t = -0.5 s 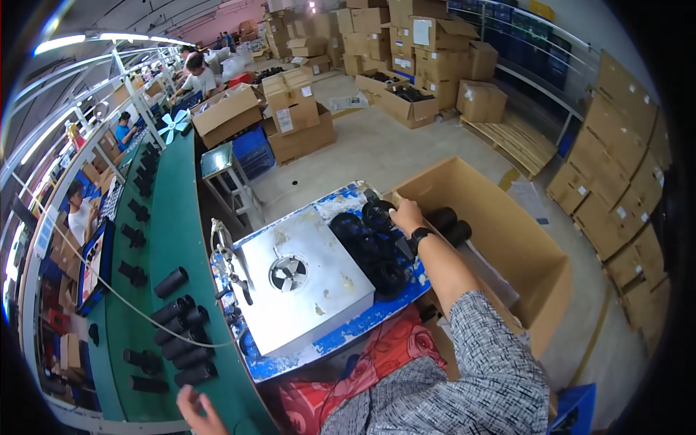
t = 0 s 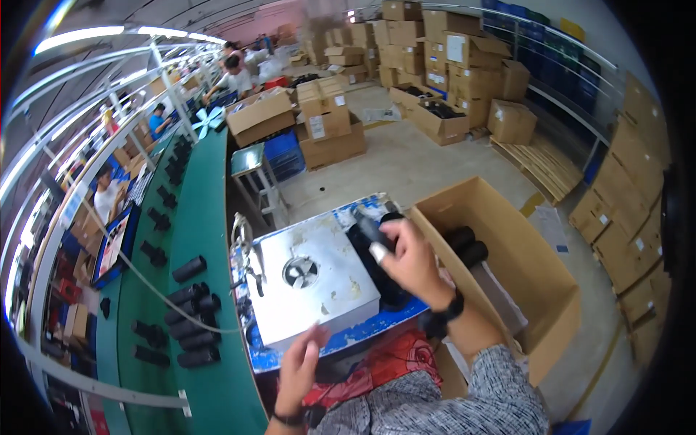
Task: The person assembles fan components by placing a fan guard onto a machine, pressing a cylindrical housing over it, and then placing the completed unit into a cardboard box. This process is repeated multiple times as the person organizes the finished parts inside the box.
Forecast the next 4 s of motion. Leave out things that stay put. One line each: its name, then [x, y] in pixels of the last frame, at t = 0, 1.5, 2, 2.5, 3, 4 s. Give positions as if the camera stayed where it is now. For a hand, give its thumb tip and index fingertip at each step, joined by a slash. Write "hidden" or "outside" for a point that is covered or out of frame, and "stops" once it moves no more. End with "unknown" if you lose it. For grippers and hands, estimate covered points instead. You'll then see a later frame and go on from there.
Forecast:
black round plastic fan guard: [373, 233] [288, 283] [290, 269] [292, 268] [281, 270] [287, 271]
left hand: [316, 346]/[315, 328] [288, 293]/[272, 285] [288, 273]/[279, 268] [233, 282]/[233, 280] [203, 275]/[222, 275] [278, 300]/[279, 287]
right hand: [381, 249]/[386, 231] [301, 295]/[306, 268] [302, 270]/[306, 250] [297, 285]/[306, 255] [280, 290]/[295, 254] [304, 264]/[303, 253]

